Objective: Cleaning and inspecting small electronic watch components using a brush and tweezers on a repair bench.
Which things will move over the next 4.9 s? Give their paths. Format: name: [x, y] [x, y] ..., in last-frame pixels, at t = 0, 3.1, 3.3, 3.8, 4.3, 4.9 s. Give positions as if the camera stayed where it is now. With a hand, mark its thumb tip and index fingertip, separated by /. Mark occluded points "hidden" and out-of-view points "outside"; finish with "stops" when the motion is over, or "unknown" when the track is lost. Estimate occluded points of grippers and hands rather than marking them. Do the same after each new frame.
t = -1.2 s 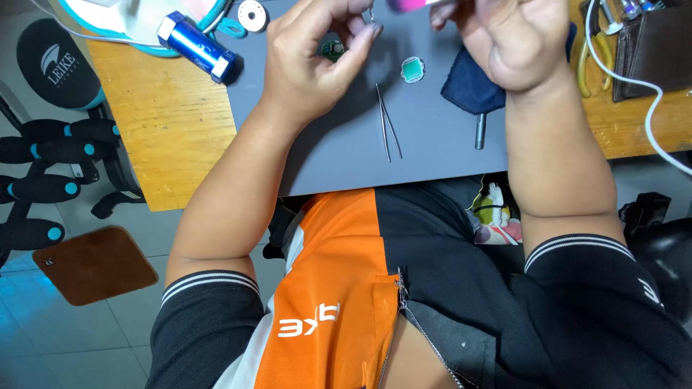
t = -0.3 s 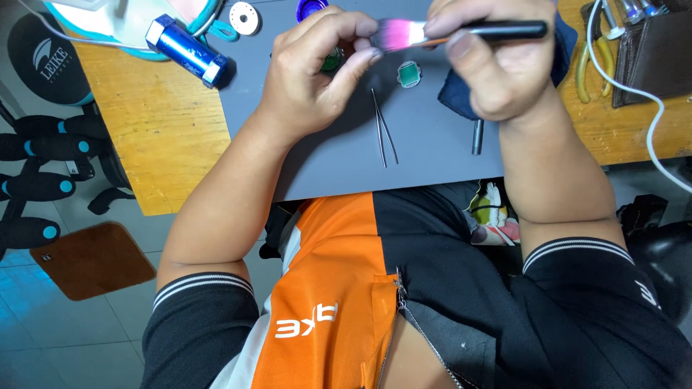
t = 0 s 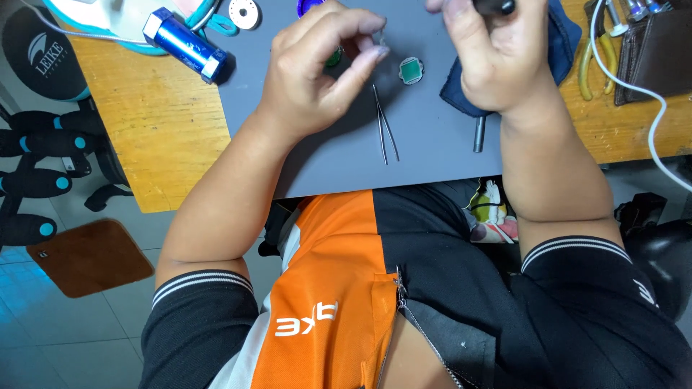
pink-bristled brush with black handle: hidden [448, 39] [447, 37] [423, 59] [431, 56] [455, 50]
left hand: [381, 45]/[379, 29] [374, 53]/[379, 38] [380, 53]/[382, 39] [384, 57]/[376, 48] [381, 61]/[377, 50] [377, 71]/[380, 55]

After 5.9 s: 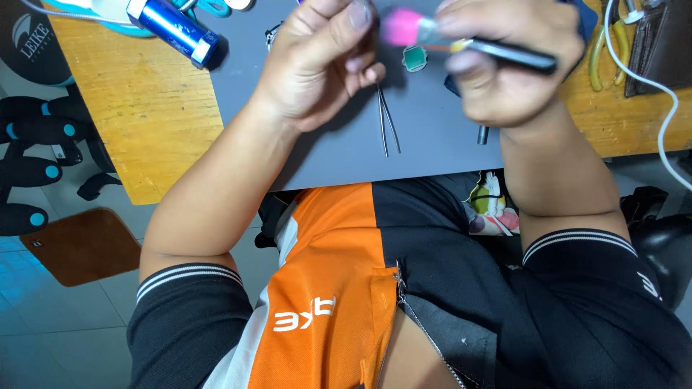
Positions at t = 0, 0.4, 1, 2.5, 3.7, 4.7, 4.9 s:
pink-bristled brush with black handle: [467, 43] [453, 63] [488, 40] hidden outside outside hidden
tiny thin watch connector strip: [385, 38] [376, 25] hidden [409, 58] hidden [400, 36] [399, 39]
left hand: [365, 20]/[365, 21] [372, 43]/[383, 19] [406, 74]/[392, 54] [406, 52]/[406, 43] [408, 51]/[419, 47] [404, 48]/[403, 47] [404, 49]/[403, 50]
right hand: [460, 51]/[441, 25] [443, 75]/[429, 37] [492, 36]/[456, 31] [426, 63]/[405, 52] [414, 75]/[405, 51] [404, 38]/[405, 24] [398, 43]/[405, 27]

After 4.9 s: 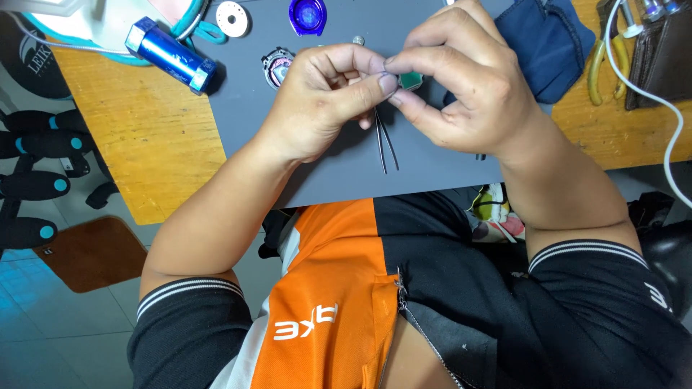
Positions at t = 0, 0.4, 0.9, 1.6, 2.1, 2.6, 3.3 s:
left hand: [394, 83]/[393, 82] [394, 80]/[396, 78] [335, 25]/[330, 67] [378, 70]/[375, 56] [388, 86]/[391, 56] [391, 84]/[392, 58] [392, 83]/[392, 58]
right hand: [387, 79]/[394, 63] [396, 78]/[401, 64] [400, 78]/[401, 68] [399, 71]/[402, 62] [400, 64]/[402, 61] [406, 67]/[403, 62] [408, 66]/[406, 63]

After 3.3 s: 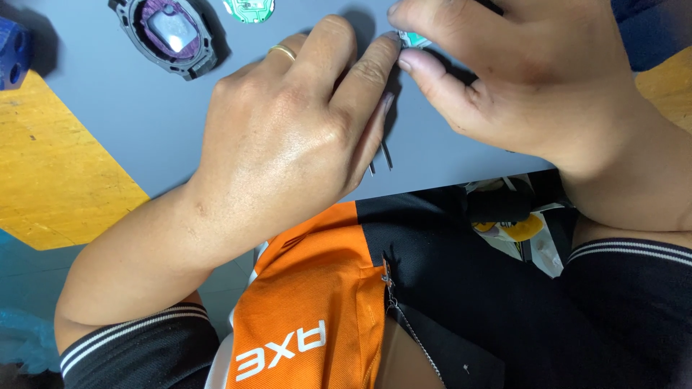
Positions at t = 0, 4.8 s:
round green circuit board: [250, 8] [234, 3]
left hand: [387, 80]/[388, 27] [220, 77]/[167, 77]
right hand: [415, 26]/[413, 23] [525, 3]/[572, 21]

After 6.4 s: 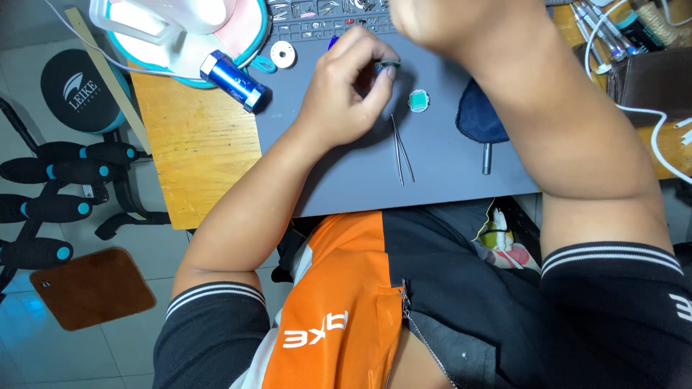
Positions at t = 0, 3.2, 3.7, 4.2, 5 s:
pink-bristled brush with black handle: hidden hidden hidden [498, 41] [467, 38]
round green circuit board: [387, 65] [385, 76] [369, 44] [387, 49] [401, 35]
left hand: [385, 69]/[391, 69] [377, 78]/[403, 61] [376, 46]/[382, 28] [373, 49]/[390, 33] [394, 41]/[406, 23]

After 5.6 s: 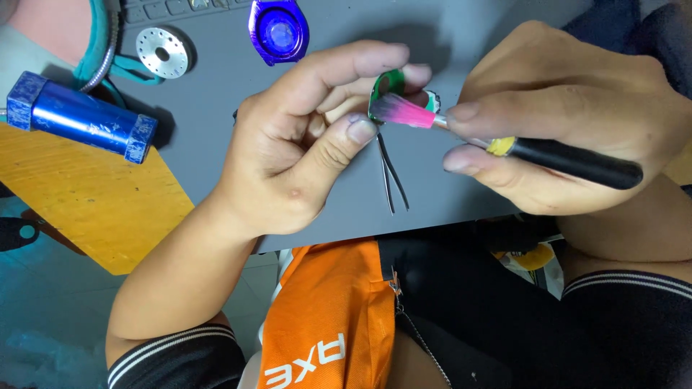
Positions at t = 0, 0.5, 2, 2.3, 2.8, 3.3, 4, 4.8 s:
pink-bristled brush with black handle: [504, 145] [525, 159] [501, 170] [507, 175] [531, 223] [523, 259] [540, 192] [514, 197]
round green circuit board: [385, 93] [387, 106] [369, 160] [377, 162] [377, 181] [389, 199] [389, 168] [394, 181]
left hand: [369, 123]/[392, 55] [368, 129]/[399, 70] [354, 188]/[380, 112] [371, 195]/[381, 115] [369, 209]/[384, 144] [383, 226]/[395, 161] [387, 195]/[386, 141] [393, 205]/[394, 155]
right hand: [447, 153]/[462, 120] [489, 182]/[467, 113] [475, 179]/[451, 133] [477, 179]/[458, 140] [509, 243]/[494, 173] [487, 262]/[464, 213] [515, 188]/[497, 150] [487, 189]/[470, 164]

